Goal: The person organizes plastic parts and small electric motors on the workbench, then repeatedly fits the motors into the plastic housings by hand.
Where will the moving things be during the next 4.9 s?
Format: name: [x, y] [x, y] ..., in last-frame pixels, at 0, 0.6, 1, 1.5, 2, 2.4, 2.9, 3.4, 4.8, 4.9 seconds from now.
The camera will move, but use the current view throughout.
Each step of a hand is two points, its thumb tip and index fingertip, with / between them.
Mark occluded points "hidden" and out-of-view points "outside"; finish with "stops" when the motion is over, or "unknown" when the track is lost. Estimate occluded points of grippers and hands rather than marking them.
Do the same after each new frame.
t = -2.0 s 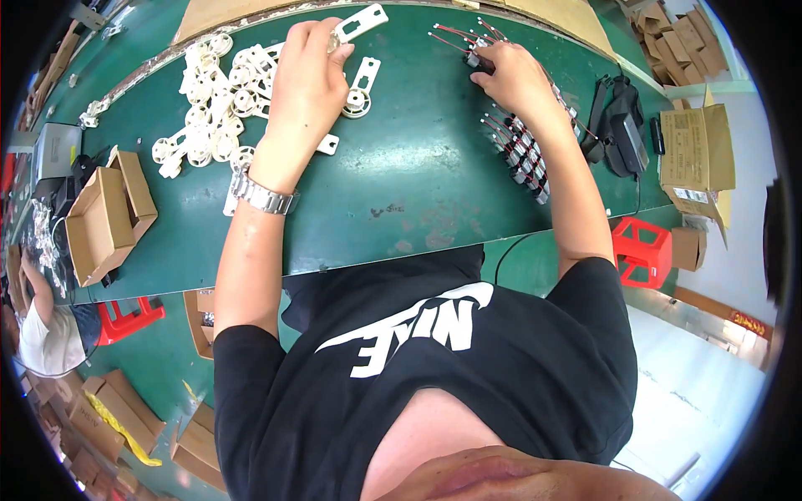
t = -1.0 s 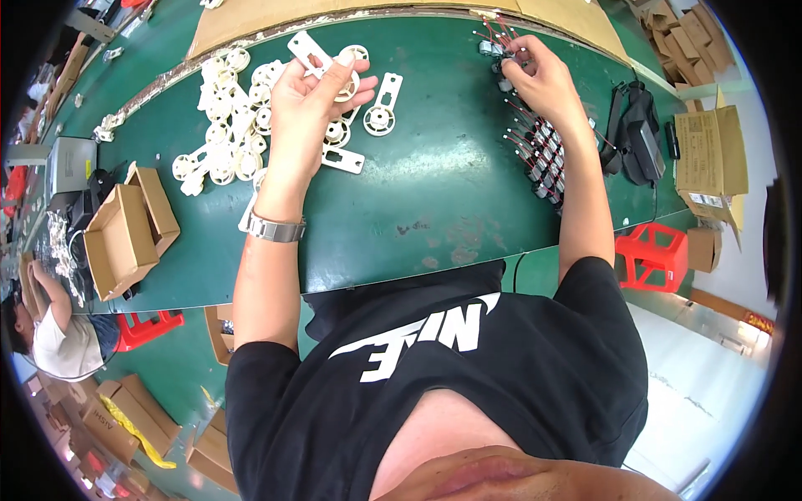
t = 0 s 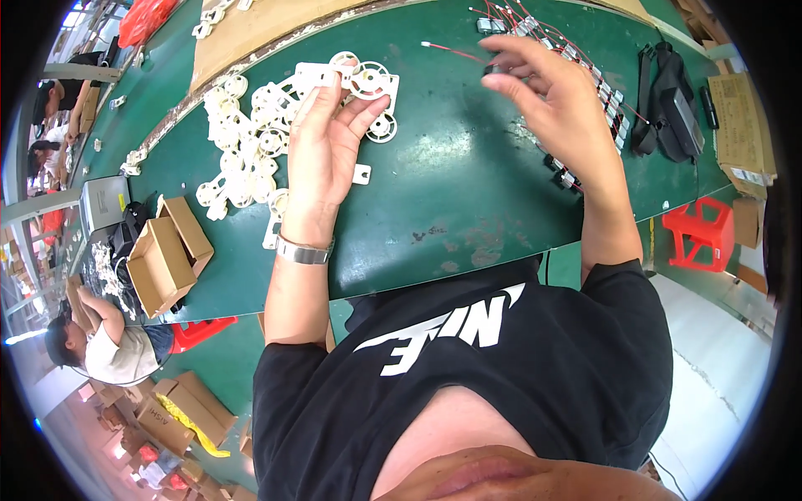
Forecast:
white plastic housing: [343, 79] [376, 88] [389, 94] [392, 96] [401, 102] [393, 101] [399, 104] [393, 98] [415, 108] [414, 109]
small motor with red wire: [496, 73] [440, 110] [427, 96] [421, 100] [438, 101] [422, 107] [429, 110] [431, 108] [444, 120] [444, 119]
left hand: [330, 79]/[355, 67] [374, 89]/[378, 69] [393, 96]/[398, 83] [394, 98]/[405, 97] [408, 103]/[412, 96] [402, 104]/[408, 104] [409, 108]/[412, 105] [400, 104]/[408, 99] [422, 117]/[425, 102] [423, 115]/[420, 94]
right hand: [490, 83]/[484, 58] [434, 118]/[429, 96] [440, 103]/[434, 86] [436, 112]/[431, 90] [446, 110]/[445, 92] [444, 119]/[434, 95] [452, 119]/[435, 90] [444, 114]/[437, 97] [433, 121]/[413, 114] [434, 115]/[415, 109]

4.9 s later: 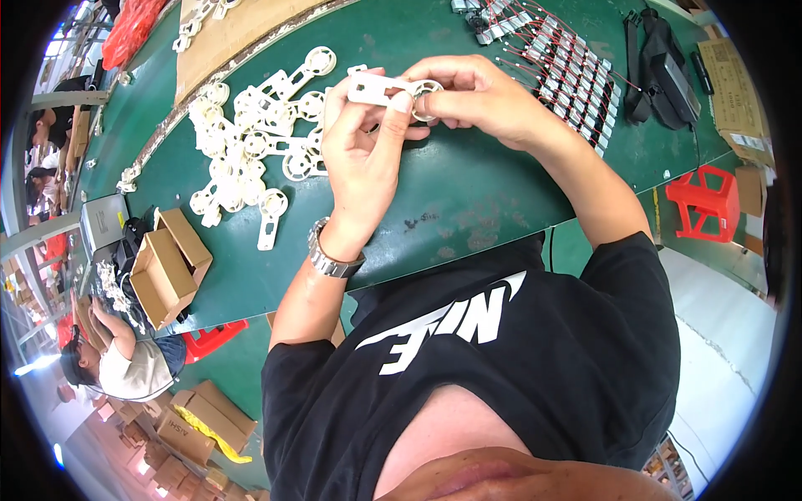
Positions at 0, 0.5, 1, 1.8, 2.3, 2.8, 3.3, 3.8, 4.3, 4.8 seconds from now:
white plastic housing: hidden hidden [294, 63] [317, 52] [320, 55] [346, 73] [366, 87] [378, 88] [376, 90] [386, 97]
small motor with red wire: hidden hidden hidden [528, 11] [506, 3] [428, 70] [409, 80] [414, 80] [407, 84] [413, 92]
left hand: [403, 99]/[398, 79] [311, 80]/[295, 76] [299, 74]/[285, 75] [321, 74]/[310, 48] [312, 69]/[313, 62] [319, 71]/[334, 67] [363, 78]/[349, 67] [376, 83]/[352, 68] [372, 83]/[350, 70] [380, 88]/[358, 74]
right hand: [413, 98]/[395, 95] outside [504, 44]/[523, 38] outside [485, 5]/outside [422, 83]/[412, 59] [419, 88]/[406, 64] [418, 92]/[410, 74] [416, 96]/[407, 78] [413, 103]/[391, 79]

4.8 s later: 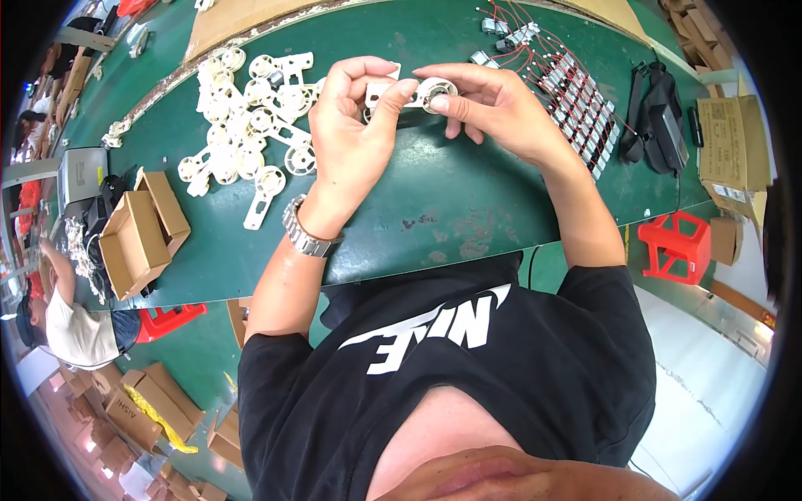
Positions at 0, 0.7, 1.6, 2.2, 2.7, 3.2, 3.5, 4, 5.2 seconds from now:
white plastic housing: hidden hidden hidden hidden [379, 41] [377, 46] [366, 41] [381, 50] [408, 85]
small motor with red wire: hidden hidden hidden hidden hidden [529, 38] [469, 64] [445, 81] [443, 85]
left hand: [408, 85]/[390, 67] [401, 75]/[386, 70] [410, 83]/[391, 67] [406, 121]/[366, 97] [383, 73]/[369, 52] [379, 74]/[368, 44] [349, 58]/[385, 47] [383, 70]/[400, 53] [430, 113]/[424, 76]
right hand: [436, 106]/[417, 79] [433, 98]/[418, 82] [436, 88]/[425, 78] [486, 21]/[481, 2] [462, 61]/[482, 55] [517, 29]/[538, 4] [462, 76]/[461, 47] [439, 95]/[439, 68] [447, 98]/[450, 79]

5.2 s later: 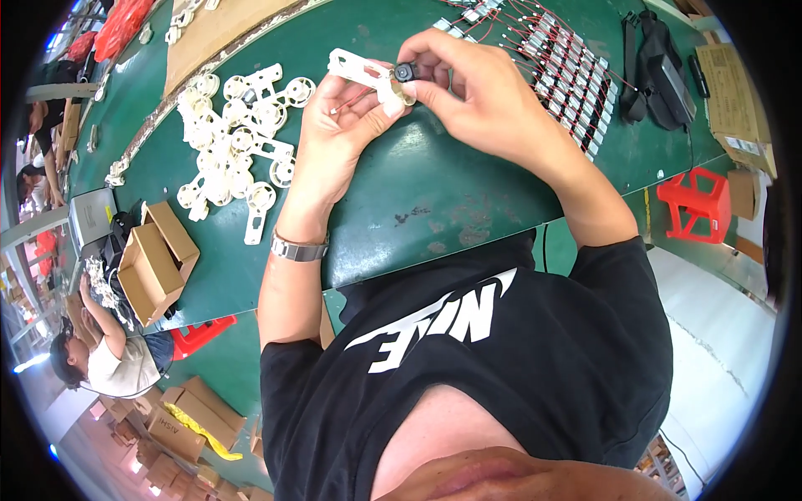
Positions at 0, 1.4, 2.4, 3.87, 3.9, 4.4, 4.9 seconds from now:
white plastic housing: [372, 79] [356, 82] [358, 95] [421, 63] [413, 84] [424, 45] [383, 63]
small motor with red wire: [406, 73] [397, 83] [398, 90] hidden hidden [439, 51] [418, 76]
left hand: [399, 103]/[388, 66] [383, 104]/[368, 64] [345, 105]/[352, 69] [291, 71]/[300, 50] [293, 68]/[301, 49] [305, 69]/[307, 55] [350, 70]/[337, 41]
right hand: [413, 85]/[412, 65] [395, 100]/[366, 61] [396, 107]/[371, 72] [448, 78]/[428, 61] [450, 94]/[431, 80] [439, 59]/[443, 29] [405, 94]/[404, 54]

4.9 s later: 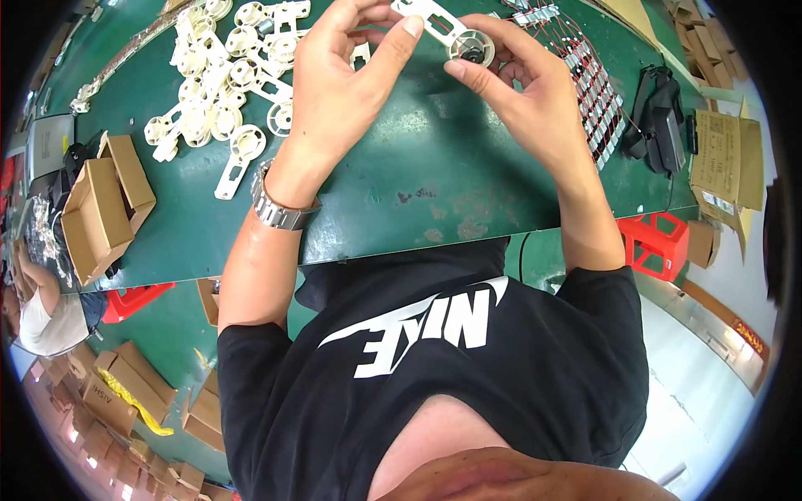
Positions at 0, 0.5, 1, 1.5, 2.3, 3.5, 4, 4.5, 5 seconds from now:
white plastic housing: [445, 30] [431, 32] [436, 31] [447, 31] [446, 40] [442, 31] [438, 19] [435, 18] [404, 3]
small motor with red wire: [471, 55] [466, 58] [476, 58] [488, 61] [480, 67] [476, 54] [463, 49] [459, 49] [487, 46]
left hand: [414, 24]/outside outside [349, 34]/outside [361, 47]/[371, 0] [368, 13]/[383, 5] [348, 0]/outside [460, 70]/[438, 11] [448, 64]/[434, 18] [413, 33]/outside
right hand: [454, 68]/[462, 29] [443, 78]/[446, 31] [454, 81]/[455, 25] [464, 83]/[464, 26] [462, 92]/[460, 35] [472, 65]/[457, 24] [475, 49]/[456, 32] [462, 61]/[469, 39] [494, 59]/[499, 37]

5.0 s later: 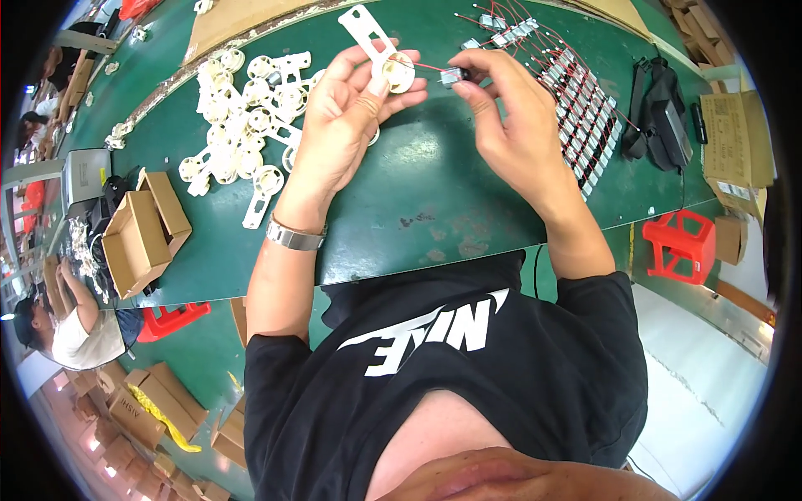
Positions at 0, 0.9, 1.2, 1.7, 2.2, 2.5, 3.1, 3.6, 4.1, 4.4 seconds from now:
small motor with red wire: [454, 76] [436, 113] [428, 101] [431, 100] [441, 90] [451, 80] [431, 67] [438, 63] [439, 59] [436, 65]
white plastic housing: hidden hidden hidden hidden hidden hidden hidden [315, 33] [313, 39] [349, 40]
right hand: [463, 86]/[461, 65] [432, 109]/[438, 104] [424, 99]/[431, 92] [428, 100]/[435, 95] [431, 92]/[439, 86] [436, 80]/[443, 74] [426, 71]/[435, 58] [428, 69]/[437, 56] [429, 66]/[438, 51] [423, 75]/[429, 56]

